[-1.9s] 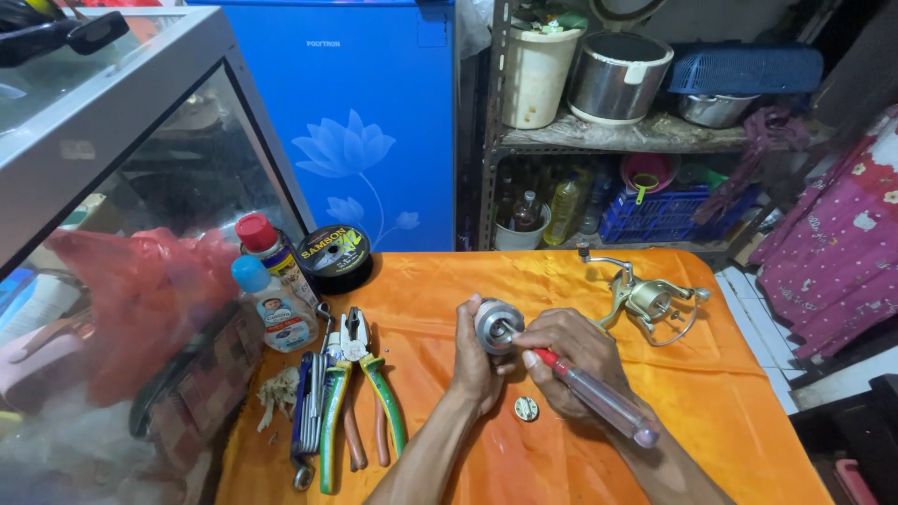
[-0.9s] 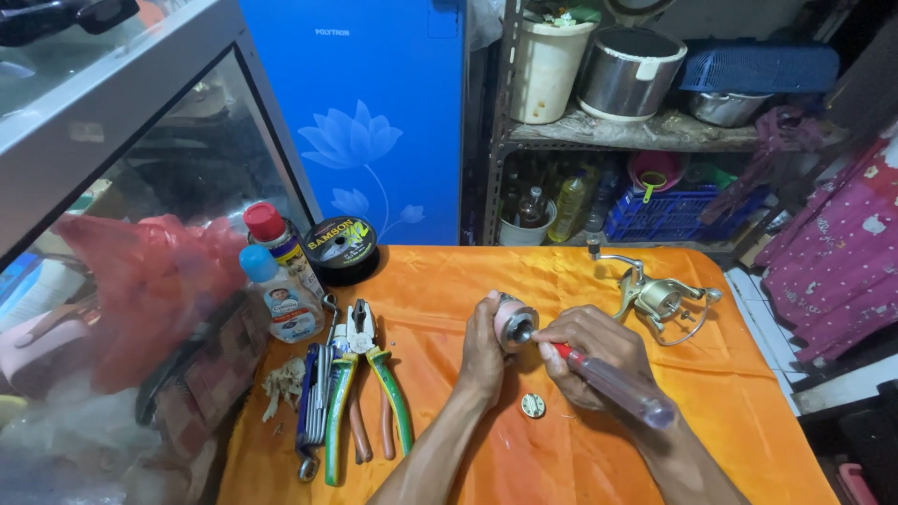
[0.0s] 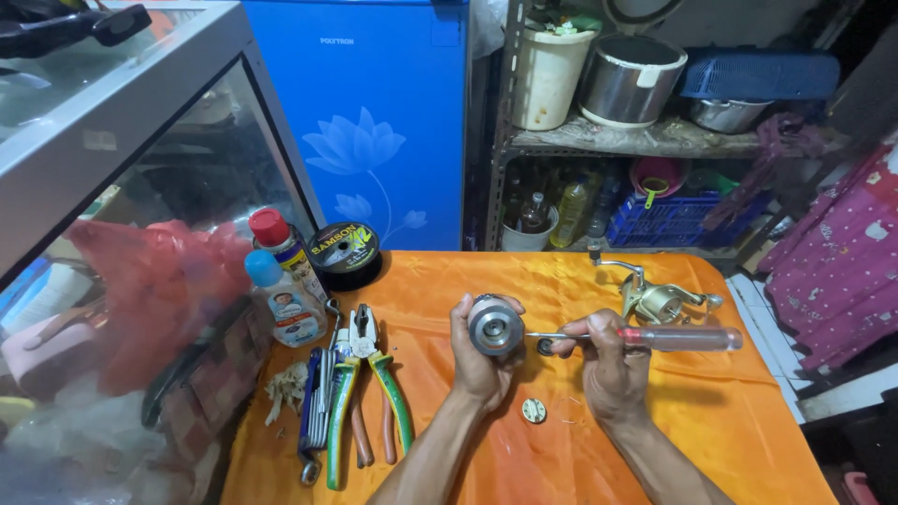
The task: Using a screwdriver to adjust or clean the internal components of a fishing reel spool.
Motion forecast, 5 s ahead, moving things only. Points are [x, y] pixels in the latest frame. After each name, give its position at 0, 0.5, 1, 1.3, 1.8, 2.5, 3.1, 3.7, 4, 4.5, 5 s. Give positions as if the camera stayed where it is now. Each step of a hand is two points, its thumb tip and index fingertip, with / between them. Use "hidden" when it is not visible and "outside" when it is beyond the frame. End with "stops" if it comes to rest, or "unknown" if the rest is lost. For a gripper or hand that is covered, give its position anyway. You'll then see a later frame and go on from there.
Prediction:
silver fishing reel spool with pink line: [495, 327] [504, 330] [513, 330] [522, 325] [509, 320] [516, 336] [523, 343] [500, 332] [509, 333] [511, 331] [489, 312]
screwdriver with clear and red handle: [640, 338] [605, 392] [600, 384] [614, 361] [651, 340] [600, 402] [606, 403] [620, 403] [596, 416] [607, 378] [606, 346]
left hand: [468, 293]/[517, 316] [478, 298]/[523, 319] [484, 300]/[526, 319] [495, 297]/[531, 328] [480, 294]/[516, 324] [499, 298]/[540, 332] [513, 308]/[540, 335] [479, 300]/[521, 323] [490, 306]/[524, 322] [482, 311]/[520, 318] [450, 296]/[494, 302]
right hand: [596, 318]/[569, 332] [549, 362]/[539, 365] [538, 349]/[532, 365] [550, 341]/[544, 329] [607, 321]/[580, 317] [557, 367]/[543, 362] [554, 374]/[538, 375] [567, 365]/[546, 369] [547, 370]/[537, 373] [554, 350]/[534, 364] [574, 329]/[548, 330]

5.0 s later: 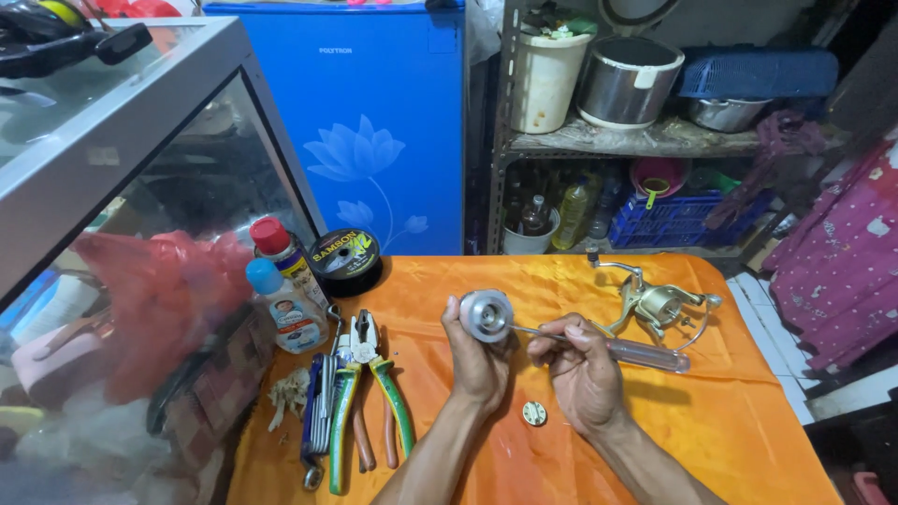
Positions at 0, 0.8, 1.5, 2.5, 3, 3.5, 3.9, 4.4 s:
silver fishing reel spool with pink line: [487, 316] [456, 309] [456, 318] [493, 337] [491, 334] [498, 336] [509, 338] [511, 332]
screwdriver with clear and red handle: [603, 346] [565, 392] [544, 410] [586, 422] [590, 404] [582, 412] [592, 416] [592, 388]
left hand: [448, 300]/[491, 305] [428, 296]/[479, 294] [428, 301]/[478, 300] [469, 317]/[508, 321] [465, 307]/[509, 319] [476, 305]/[521, 326] [490, 306]/[527, 331] [493, 302]/[532, 336]
right hand: [571, 331]/[546, 332] [521, 368]/[512, 356] [508, 380]/[495, 375] [535, 379]/[517, 375] [536, 379]/[514, 375] [532, 372]/[526, 371] [546, 374]/[536, 383] [538, 362]/[530, 353]

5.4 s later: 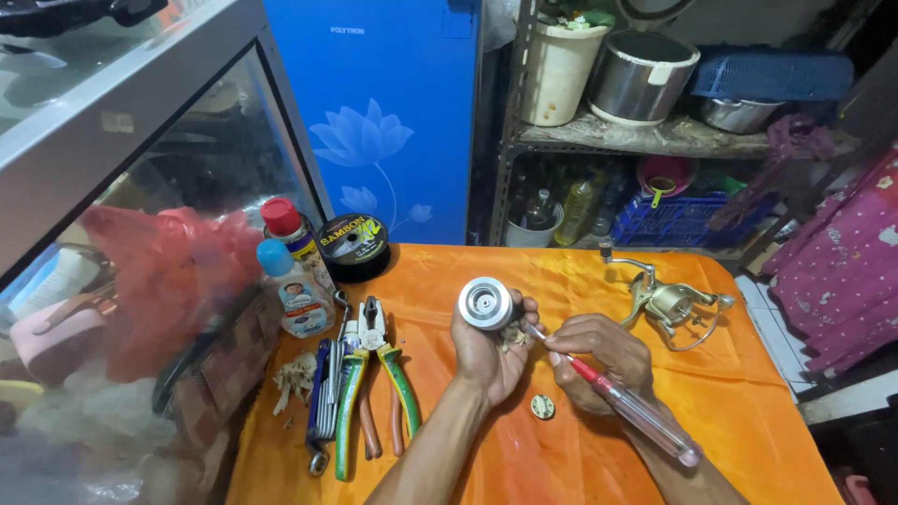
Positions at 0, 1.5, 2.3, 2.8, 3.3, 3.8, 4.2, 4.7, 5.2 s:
silver fishing reel spool with pink line: [485, 304] [488, 312] [506, 330] [499, 329] [491, 317] [500, 310] [514, 313] stops
screwdriver with clear and red handle: [609, 390] [617, 358] [613, 419] [590, 402] [609, 362] [624, 359] [622, 358] [613, 354] [619, 343]
left hand: [477, 293]/[517, 300] [464, 292]/[515, 305] [485, 302]/[529, 319] [474, 310]/[512, 313] [455, 297]/[503, 300] [489, 297]/[530, 305] [487, 292]/[531, 323] [490, 292]/[529, 308] [483, 294]/[523, 295]
right hand: [555, 353]/[551, 347] [560, 345]/[562, 332] [559, 378]/[563, 383] [539, 373]/[546, 369] [558, 347]/[565, 346] [572, 330]/[573, 329] [564, 326]/[568, 324] [556, 325]/[563, 325] [560, 316]/[568, 316]

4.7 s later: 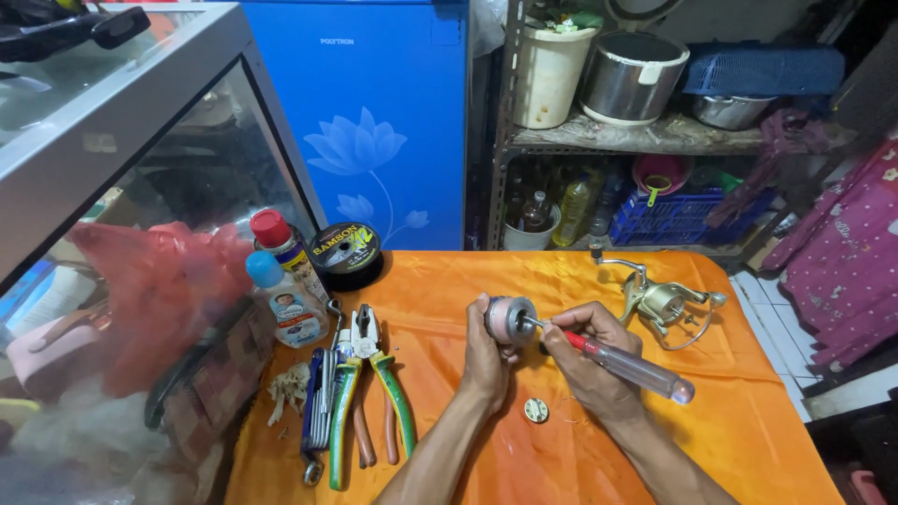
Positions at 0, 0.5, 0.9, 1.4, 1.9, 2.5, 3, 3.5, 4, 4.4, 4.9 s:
silver fishing reel spool with pink line: [509, 320] [509, 314] [511, 314] [526, 322] [513, 310] [502, 306] [479, 307] [462, 308] [460, 312] [451, 310] [497, 325]
screwdriver with clear and red handle: [603, 355] [609, 343] [611, 344] [631, 350] [587, 375] [592, 390] [604, 361] [571, 365] [570, 383] [596, 388] [591, 387]
left hand: [482, 296]/[521, 311] [473, 299]/[514, 298] [481, 298]/[516, 299] [502, 303]/[533, 309] [497, 301]/[509, 289] [465, 296]/[506, 301] [457, 300]/[496, 303] [442, 303]/[482, 288] [440, 309]/[483, 294] [431, 312]/[468, 300] [485, 308]/[527, 316]
right hand: [547, 327]/[553, 327] [550, 319]/[558, 318] [554, 324]/[559, 320] [560, 337]/[568, 329] [550, 339]/[532, 335] [549, 348]/[528, 347] [560, 350]/[536, 347] [521, 351]/[514, 348] [513, 365]/[514, 360] [552, 363]/[543, 361] [551, 343]/[558, 324]

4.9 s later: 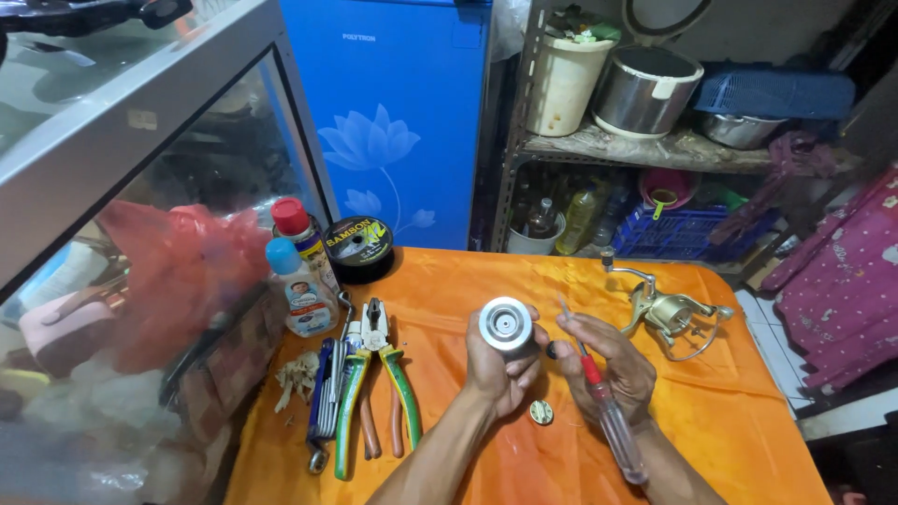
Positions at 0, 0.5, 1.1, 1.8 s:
silver fishing reel spool with pink line: [505, 325] [517, 322] [526, 323] [529, 325]
screwdriver with clear and red handle: [599, 390] [629, 366] [617, 375] [603, 372]
left hand: [494, 307]/[536, 318] [504, 312]/[548, 325] [498, 304]/[548, 333] [497, 309]/[531, 324]
right hand: [561, 345]/[569, 326] [578, 337]/[573, 321] [563, 331]/[560, 320] [559, 338]/[564, 337]

